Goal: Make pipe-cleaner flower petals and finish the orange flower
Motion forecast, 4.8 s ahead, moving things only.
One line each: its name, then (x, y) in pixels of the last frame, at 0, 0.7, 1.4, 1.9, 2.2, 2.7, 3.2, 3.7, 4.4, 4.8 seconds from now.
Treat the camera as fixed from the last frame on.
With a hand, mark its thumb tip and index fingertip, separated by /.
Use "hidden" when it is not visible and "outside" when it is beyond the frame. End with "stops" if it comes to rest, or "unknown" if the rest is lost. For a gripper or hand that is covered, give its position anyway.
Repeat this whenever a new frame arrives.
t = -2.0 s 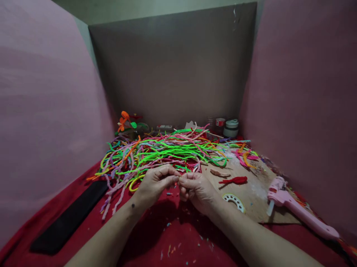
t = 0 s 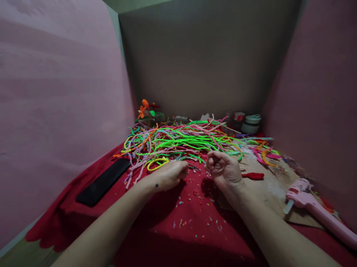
left hand: (184, 176)/(186, 179) (194, 171)/(196, 172) (215, 179)/(218, 180) (219, 191)/(218, 191) (205, 211)/(203, 220) (193, 187)/(194, 188) (185, 228)/(190, 236) unknown
right hand: (216, 153)/(212, 155) (220, 151)/(216, 152) (224, 150)/(219, 150) (227, 147)/(223, 148) (225, 148)/(221, 149) (223, 150)/(219, 151) (223, 151)/(219, 152) (221, 152)/(216, 152) (213, 153)/(211, 155) (199, 159)/(202, 173)

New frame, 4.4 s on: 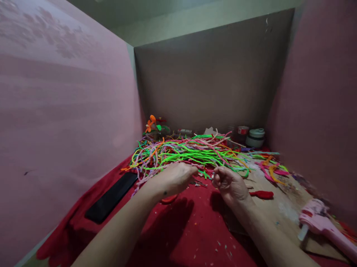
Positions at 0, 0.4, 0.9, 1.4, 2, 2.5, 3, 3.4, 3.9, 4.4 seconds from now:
pink pipe cleaner: hidden hidden hidden hidden hidden hidden (194, 145) (195, 145) (201, 144) (210, 125)
left hand: (192, 176)/(191, 181) (187, 157)/(190, 155) (185, 161)/(187, 157) (185, 162)/(187, 161) (186, 158)/(189, 149) (192, 158)/(194, 148) (190, 162)/(192, 151) (189, 161)/(192, 153) (189, 163)/(191, 153) (192, 148)/(193, 141)
right hand: (219, 169)/(217, 171) (205, 175)/(209, 190) (192, 201)/(192, 207) (197, 199)/(191, 201) (202, 186)/(194, 187) (214, 154)/(209, 152) (199, 147)/(196, 147) (198, 147)/(198, 150) (204, 143)/(202, 145) (210, 126)/(211, 127)

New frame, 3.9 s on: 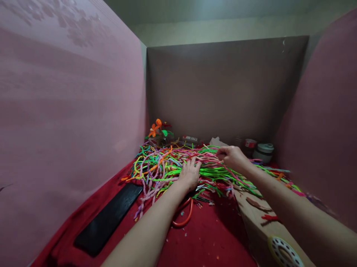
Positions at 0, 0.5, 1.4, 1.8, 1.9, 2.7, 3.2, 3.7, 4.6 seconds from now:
pink pipe cleaner: (216, 156) (239, 140) (202, 170) (200, 173) (197, 171) (203, 170) (206, 160) (227, 176) (215, 177)
left hand: (199, 175)/(201, 164) (210, 161)/(209, 153) (181, 150)/(185, 151) (173, 147)/(175, 150) (173, 148)/(176, 151) (191, 154)/(190, 155) (186, 153)/(187, 152) (217, 171)/(219, 171) (220, 170)/(216, 174)
right hand: (220, 155)/(217, 157) (240, 141)/(237, 141) (221, 185)/(216, 182) (224, 187)/(221, 193) (223, 187)/(221, 193) (224, 184)/(222, 191) (239, 175)/(236, 180) (235, 175)/(229, 176) (221, 188)/(218, 192)

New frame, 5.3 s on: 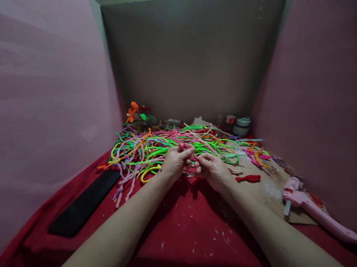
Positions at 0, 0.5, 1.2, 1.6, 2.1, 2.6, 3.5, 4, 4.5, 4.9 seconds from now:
pink pipe cleaner: (189, 151) (187, 150) (188, 148) (186, 154) (186, 153) (184, 155) (183, 158) (183, 163) (192, 147) (189, 147)
left hand: (196, 149)/(192, 150) (199, 155)/(197, 160) (200, 155)/(196, 160) (191, 151)/(187, 158) (189, 145)/(183, 150) (186, 145)/(180, 150) (184, 147)/(181, 151) (177, 145)/(178, 148) (194, 157)/(192, 158) (197, 157)/(193, 160)
right hand: (198, 157)/(200, 159) (196, 159)/(194, 163) (196, 163)/(194, 165) (191, 167)/(195, 174) (191, 168)/(195, 174) (188, 172)/(194, 178) (189, 173)/(196, 181) (188, 177)/(192, 183) (194, 162)/(199, 170) (196, 163)/(193, 166)

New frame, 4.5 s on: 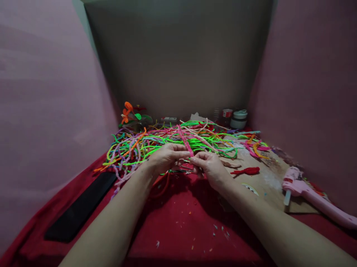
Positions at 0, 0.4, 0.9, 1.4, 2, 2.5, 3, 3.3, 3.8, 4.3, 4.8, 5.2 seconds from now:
pink pipe cleaner: (186, 143) (184, 143) (188, 148) (187, 149) (186, 146) (191, 142) (200, 154) (187, 150) (190, 150) (195, 149) (189, 151) (188, 152)
left hand: (189, 153)/(188, 154) (193, 153)/(189, 156) (194, 151)/(187, 153) (193, 151)/(187, 149) (195, 150)/(187, 155) (194, 154)/(195, 156) (192, 160)/(188, 163) (185, 164)/(182, 168) (193, 151)/(190, 153) (192, 154)/(188, 158) (189, 149)/(184, 154) (189, 153)/(185, 160)
right hand: (189, 158)/(195, 166) (191, 158)/(189, 162) (192, 158)/(191, 159) (192, 161)/(190, 162) (194, 161)/(193, 162) (194, 159)/(195, 160) (192, 165)/(192, 170) (190, 165)/(189, 172) (196, 153)/(192, 155) (192, 157)/(192, 164) (192, 155)/(188, 160) (189, 156)/(193, 164)

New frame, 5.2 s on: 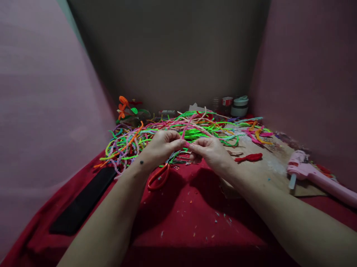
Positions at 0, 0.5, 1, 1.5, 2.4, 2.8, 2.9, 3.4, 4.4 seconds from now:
pink pipe cleaner: (185, 142) (184, 145) (186, 148) (187, 147) (190, 149) (186, 154) (186, 154) (194, 149) (203, 143)
left hand: (186, 142)/(182, 150) (184, 148)/(178, 155) (187, 147)/(184, 152) (186, 146)/(185, 150) (191, 144)/(189, 145) (191, 144)/(187, 148) (191, 144)/(187, 147) (194, 142)/(189, 145) (205, 155)/(198, 155)
right hand: (186, 145)/(190, 153) (192, 142)/(186, 143) (187, 149)/(188, 156) (187, 149)/(189, 153) (186, 151)/(188, 148) (185, 153)/(183, 141) (185, 154)/(183, 140) (191, 147)/(192, 145) (203, 136)/(206, 134)

